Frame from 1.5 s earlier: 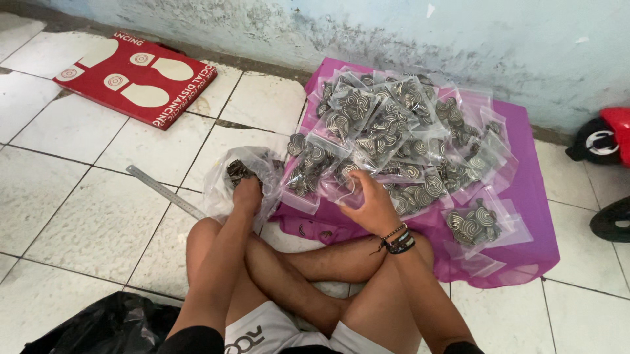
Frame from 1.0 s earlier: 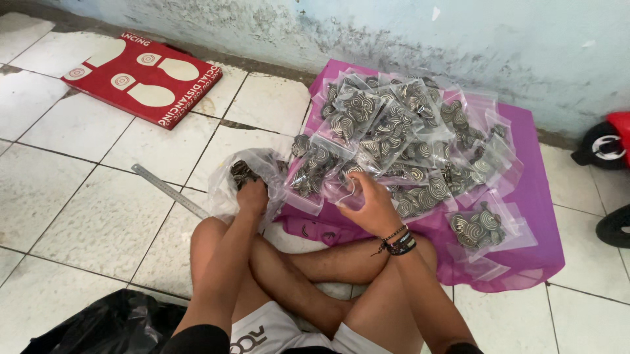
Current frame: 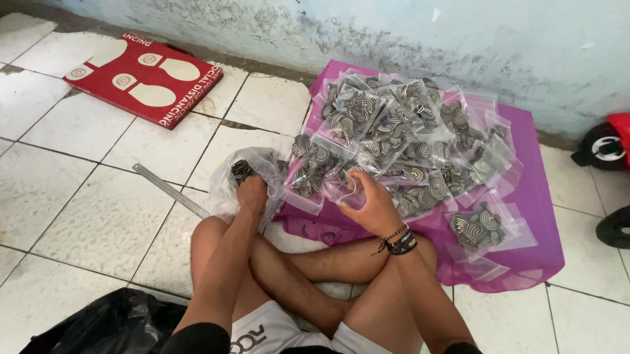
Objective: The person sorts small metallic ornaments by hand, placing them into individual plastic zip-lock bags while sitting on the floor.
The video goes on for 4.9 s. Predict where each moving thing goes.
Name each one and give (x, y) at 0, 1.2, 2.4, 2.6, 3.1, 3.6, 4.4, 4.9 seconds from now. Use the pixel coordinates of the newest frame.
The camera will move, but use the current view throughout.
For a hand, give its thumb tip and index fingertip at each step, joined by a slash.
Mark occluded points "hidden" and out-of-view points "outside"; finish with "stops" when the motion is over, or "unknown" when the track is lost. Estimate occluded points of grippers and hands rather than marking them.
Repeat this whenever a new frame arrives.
small clear zip-lock bag: (346, 193) (343, 193) (339, 193) stops
right hand: (340, 207)/(348, 176) (337, 208)/(345, 177) (333, 209)/(342, 180) (331, 209)/(338, 179) (327, 208)/(334, 177) (326, 205)/(335, 176) (332, 204)/(339, 174) (332, 206)/(339, 176)

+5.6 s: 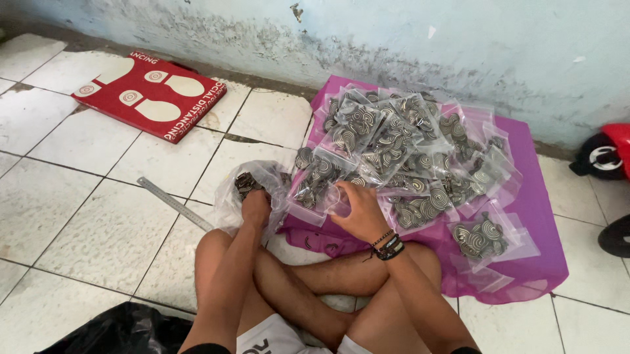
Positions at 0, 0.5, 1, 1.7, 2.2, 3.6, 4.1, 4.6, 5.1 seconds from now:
small clear zip-lock bag: (334, 199) (389, 209) (499, 255) (469, 233) (338, 176) (317, 177) stops
left hand: (266, 203)/(271, 203) (260, 192)/(257, 186) (258, 191)/(257, 167) (263, 194)/(261, 181) (262, 209)/(256, 202) (263, 201)/(258, 197) stops
right hand: (328, 216)/(335, 185) (384, 223)/(393, 195) (480, 256)/(518, 240) (451, 237)/(486, 216) (333, 187)/(329, 156) (314, 188)/(314, 158) (314, 187)/(315, 157) stops

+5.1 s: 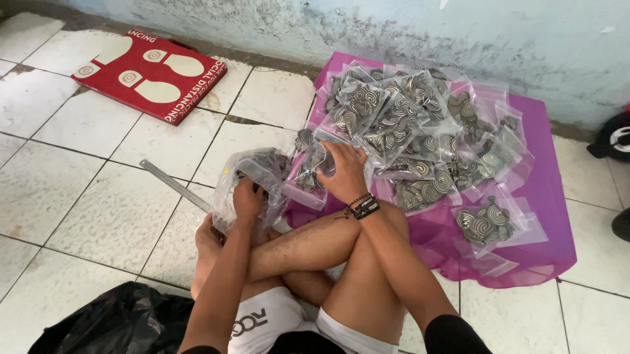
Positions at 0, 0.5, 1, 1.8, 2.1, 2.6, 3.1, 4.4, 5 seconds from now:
small clear zip-lock bag: (322, 160) (320, 163) (315, 173) (316, 170) (317, 172) (316, 170) (316, 166) (321, 162) (322, 163)
small stack of spiral-patterned metallic ornaments: hidden (249, 191) (296, 157) (299, 170) (309, 170) (315, 171) hidden hidden hidden
left hand: (262, 186)/(258, 182) (260, 193)/(256, 186) (300, 161)/(293, 155) (310, 170)/(302, 165) (318, 171)/(312, 163) (313, 168)/(308, 157) (295, 155)/(285, 132) (263, 184)/(262, 187) (264, 187)/(264, 189)
right hand: (319, 172)/(321, 142) (317, 174)/(317, 144) (301, 187)/(308, 152) (301, 183)/(312, 145) (301, 184)/(310, 149) (299, 187)/(312, 149) (303, 179)/(316, 146) (316, 175)/(321, 142) (317, 176)/(322, 143)

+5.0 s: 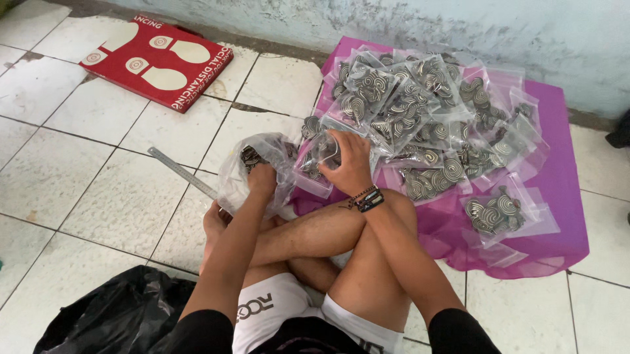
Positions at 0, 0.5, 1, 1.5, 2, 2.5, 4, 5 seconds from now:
small clear zip-lock bag: (327, 151) (327, 151) (325, 151) (320, 155) (315, 161) (314, 167) (323, 164) (317, 161)
small stack of spiral-patterned metallic ornaments: hidden hidden hidden (263, 171) (248, 167) (301, 164) (319, 162) hidden
left hand: (269, 176)/(270, 178) (268, 175)/(270, 178) (269, 173)/(266, 176) (273, 179)/(264, 173) (264, 169)/(254, 160) (299, 168)/(293, 161) (321, 159)/(321, 154) (328, 169)/(325, 179)
right hand: (322, 165)/(327, 131) (323, 164)/(327, 131) (321, 163)/(326, 132) (316, 165)/(320, 135) (311, 170)/(314, 140) (302, 184)/(308, 145) (302, 178)/(315, 142) (310, 177)/(310, 139)

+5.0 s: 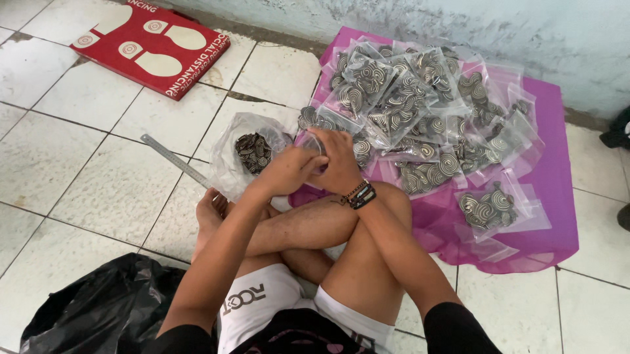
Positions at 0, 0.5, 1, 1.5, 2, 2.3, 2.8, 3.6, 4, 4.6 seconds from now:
left hand: (324, 160)/(320, 170) (252, 136)/(253, 144) (268, 169)/(260, 159) (267, 168)/(263, 167) stops
right hand: (306, 168)/(307, 129) (315, 158)/(324, 122) (317, 157)/(322, 124) stops

